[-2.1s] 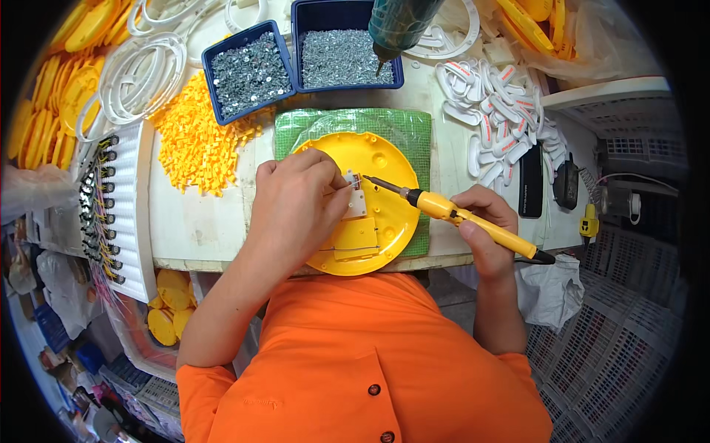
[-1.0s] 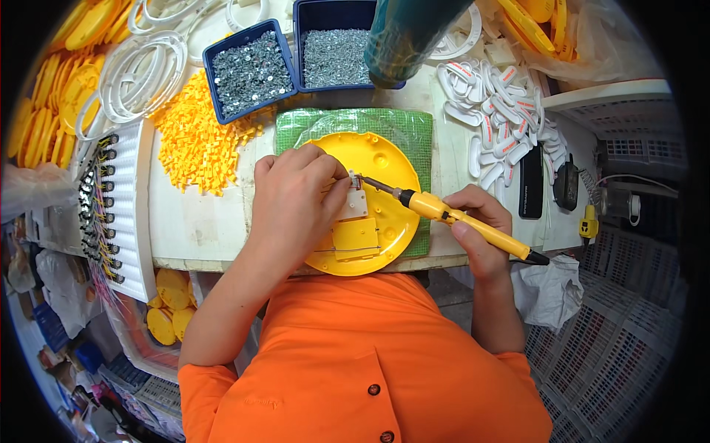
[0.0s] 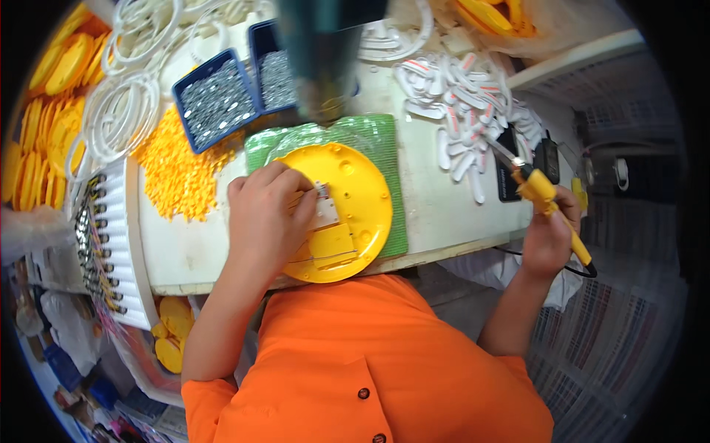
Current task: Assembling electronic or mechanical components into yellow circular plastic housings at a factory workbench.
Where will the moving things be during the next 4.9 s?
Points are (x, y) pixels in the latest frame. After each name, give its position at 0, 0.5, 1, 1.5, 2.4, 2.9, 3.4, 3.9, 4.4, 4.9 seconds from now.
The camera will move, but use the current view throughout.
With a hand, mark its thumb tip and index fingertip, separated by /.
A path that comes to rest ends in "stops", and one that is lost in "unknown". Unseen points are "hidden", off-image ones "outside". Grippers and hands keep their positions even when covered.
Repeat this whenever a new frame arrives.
yellow soldering iron: (546, 202) (591, 231) (583, 202) (587, 195) stops
yellow round base housing with battery compartment: (331, 213) (331, 213) (331, 213) (331, 213) (317, 192) (308, 202) (297, 218) (296, 219) (292, 221) (312, 213)
small yellow switch cap: hidden hidden hidden hidden hidden (257, 242) (262, 238) (276, 239) (265, 233) hidden
small round speaker with wired switch: hidden hidden hidden (295, 232) (262, 242) (248, 246) (266, 236) (279, 232) (283, 225) (283, 226)
left hand: (309, 196)/(301, 197) (293, 198)/(284, 199) (293, 197)/(285, 196) (167, 286)/(127, 274) (204, 232)/(198, 223) (250, 248)/(247, 242) (261, 246)/(255, 231) (270, 247)/(266, 231) (260, 230)/(255, 210) (259, 240)/(274, 219)
right hand: (554, 219)/(553, 189) (594, 231)/(595, 222) (584, 197)/(582, 191) (413, 195)/(413, 182) (267, 271)/(255, 254) (265, 258)/(259, 239) (275, 253)/(268, 229) (283, 248)/(271, 228) (311, 210)/(294, 181) (391, 134)/(390, 118)

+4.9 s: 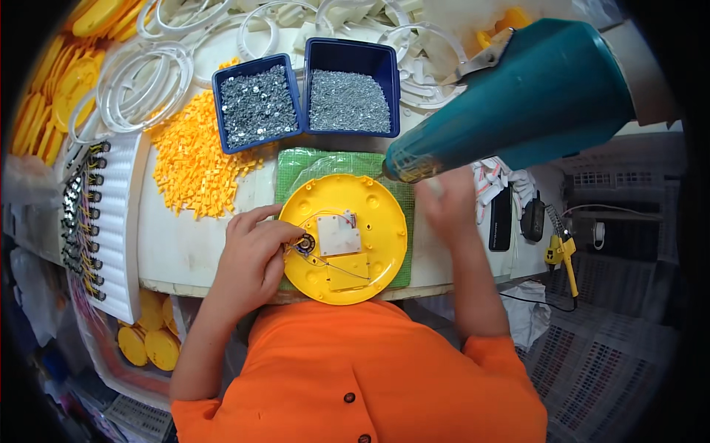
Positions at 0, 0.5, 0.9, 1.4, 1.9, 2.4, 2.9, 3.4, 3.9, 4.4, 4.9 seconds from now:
yellow round base housing with battery compartment: (343, 238) (343, 239) (342, 239) (337, 240) (337, 237) (352, 239) (426, 253) stops
yellow round cover with centre hole: hidden hidden hidden hidden hidden (507, 63) (520, 283) (340, 264) (288, 242) (310, 233) (310, 249)
white plastic ring: hidden hidden hidden hidden hidden hidden hidden (426, 73) (527, 94) (325, 246) (312, 254)
white label piece with red lettering: hidden (471, 136) (414, 159) (352, 149) (328, 176) (336, 172) stops
right hand: (418, 177)/(420, 163) (464, 146)/(474, 141) (415, 173)/(417, 161) (359, 161)/(356, 142) (355, 184)/(344, 169) (505, 82)/(514, 75) (592, 289)/(590, 273) (439, 51)/(433, 40) (540, 94)/(545, 91) (402, 195)/(401, 181) (379, 193)/(382, 178)

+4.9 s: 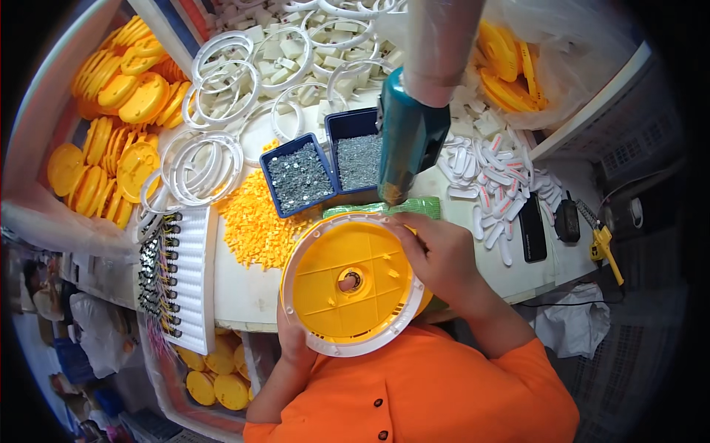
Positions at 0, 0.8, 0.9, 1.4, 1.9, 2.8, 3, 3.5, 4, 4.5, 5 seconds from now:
yellow round base housing with battery compartment: (426, 297) (426, 297) (426, 297) (426, 297) (348, 295) (340, 297) (340, 297) (345, 287) (371, 234) (385, 258) (385, 258)
yellow round cover with centre hole: (351, 281) (352, 299) (354, 300) (414, 287) (397, 264) (395, 272) (392, 271) (386, 271) (391, 275) hidden hidden
white plastic ring: (353, 285) (355, 300) (356, 301) (397, 295) hidden hidden hidden hidden hidden hidden hidden
white label piece with red lettering: (371, 221) (371, 221) (371, 221) hidden hidden hidden hidden hidden (399, 219) hidden hidden
left hand: (259, 323)/(281, 274) (291, 276)/(301, 262) (291, 275)/(301, 262) (302, 266)/(303, 246) (340, 278)/(337, 260) (309, 289)/(307, 272) (313, 286)/(312, 269) (350, 277)/(336, 258) (359, 289)/(343, 242) (350, 302)/(367, 287) (353, 236)/(351, 215)
right hand: (397, 231)/(398, 218) (392, 251)/(389, 257) (395, 249)/(386, 253) (416, 293)/(410, 271) (408, 276)/(402, 248) (407, 286)/(401, 258) (403, 286)/(397, 260) (400, 284)/(396, 263) (438, 233)/(425, 212) (429, 292)/(423, 278) (384, 160)/(385, 154)

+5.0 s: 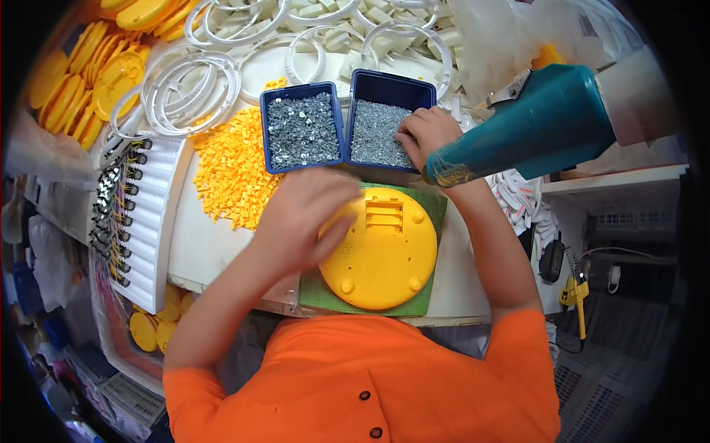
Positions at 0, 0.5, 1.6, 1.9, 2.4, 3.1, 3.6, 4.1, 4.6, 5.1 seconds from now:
left hand: (350, 216)/(356, 192) (372, 139)/(369, 132) (343, 239)/(347, 224) (363, 137)/(363, 130) (367, 165)/(362, 161) (341, 207)/(345, 194) (363, 130)/(359, 121) (372, 138)/(367, 133) (302, 226)/(304, 221) (321, 249)/(322, 232)
right hand: (400, 136)/(403, 130) (436, 215)/(432, 205) (397, 135)/(399, 127) (402, 139)/(403, 132) (421, 200)/(417, 196) (401, 141)/(402, 131) (426, 162)/(430, 156) (435, 246)/(437, 248) (434, 184)/(434, 178) (403, 134)/(406, 130)

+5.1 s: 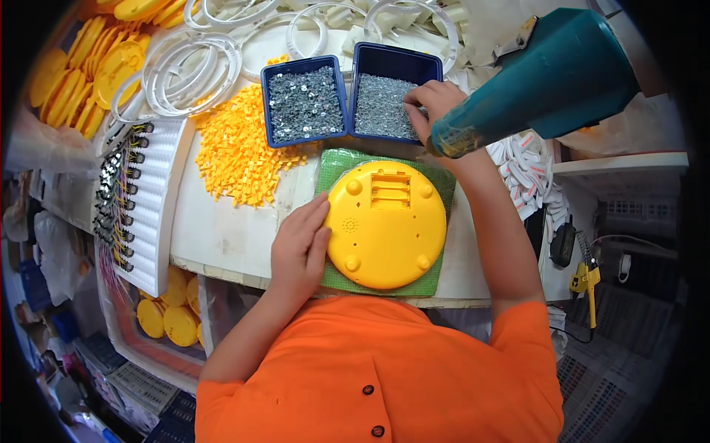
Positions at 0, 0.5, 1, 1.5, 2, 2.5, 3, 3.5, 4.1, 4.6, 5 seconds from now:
yellow round base housing with battery compartment: (385, 225) (385, 225) (385, 225) (385, 225) (385, 225) (385, 232) (384, 231) (377, 236) (370, 232) (384, 225) (380, 231)
teal electric screwdriver: (538, 83) (538, 83) (538, 83) (538, 83) (545, 148) (501, 224) (508, 262) (446, 270) (453, 181) (515, 166) (455, 136)
left hand: (325, 227)/(325, 209) (379, 108)/(378, 99) (362, 146)/(358, 139) (352, 282)/(350, 276) (361, 272)/(364, 242) (416, 194)/(399, 172) (418, 196)/(399, 177) (422, 195)/(408, 171) (357, 221)/(328, 178) (363, 214)/(337, 163) (380, 187)/(365, 147)
right hand: (409, 110)/(411, 106) (452, 238)/(457, 231) (410, 283)/(418, 276) (487, 161)/(489, 132) (600, 206)/(476, 113) (526, 245)/(443, 191) (521, 279)/(409, 225) (405, 277)/(341, 238) (424, 205)/(311, 177) (511, 191)/(361, 121) (480, 127)/(367, 110)

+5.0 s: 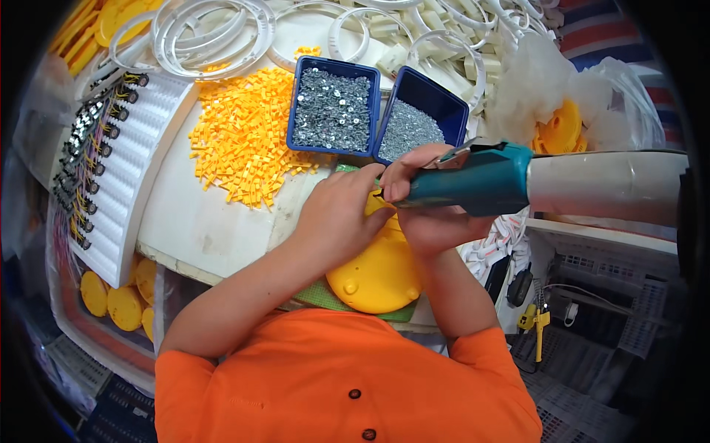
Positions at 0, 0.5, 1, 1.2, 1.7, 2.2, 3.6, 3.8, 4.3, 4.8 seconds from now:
yellow round base housing with battery compartment: (375, 255) (381, 255) (374, 259) (377, 261) (365, 246) (370, 244) (384, 242) (382, 242) (400, 254) (394, 251)
white label piece with red lettering: hidden hidden hidden hidden hidden hidden hidden hidden (422, 269) (407, 268)
teal electric screwdriver: (466, 183) (527, 221) (491, 220) (500, 223) (496, 289) (512, 311) (432, 348) (430, 341) (576, 184) (541, 148)
left hand: (388, 214)/(383, 171) (409, 219)/(408, 191) (421, 235)/(411, 208) (422, 237)/(412, 208) (422, 278)/(428, 251) (407, 286)/(421, 255) (339, 280)/(366, 265) (340, 283)/(364, 267) (376, 287)/(378, 230) (366, 297)/(389, 237)
right hand: (512, 197)/(423, 148) (555, 252)/(507, 166) (526, 240)/(477, 186) (532, 255)/(491, 189) (514, 299)/(477, 253) (527, 332)/(498, 271) (428, 372)/(379, 303) (412, 360)/(369, 288) (596, 239)/(574, 166) (422, 291)/(442, 245)

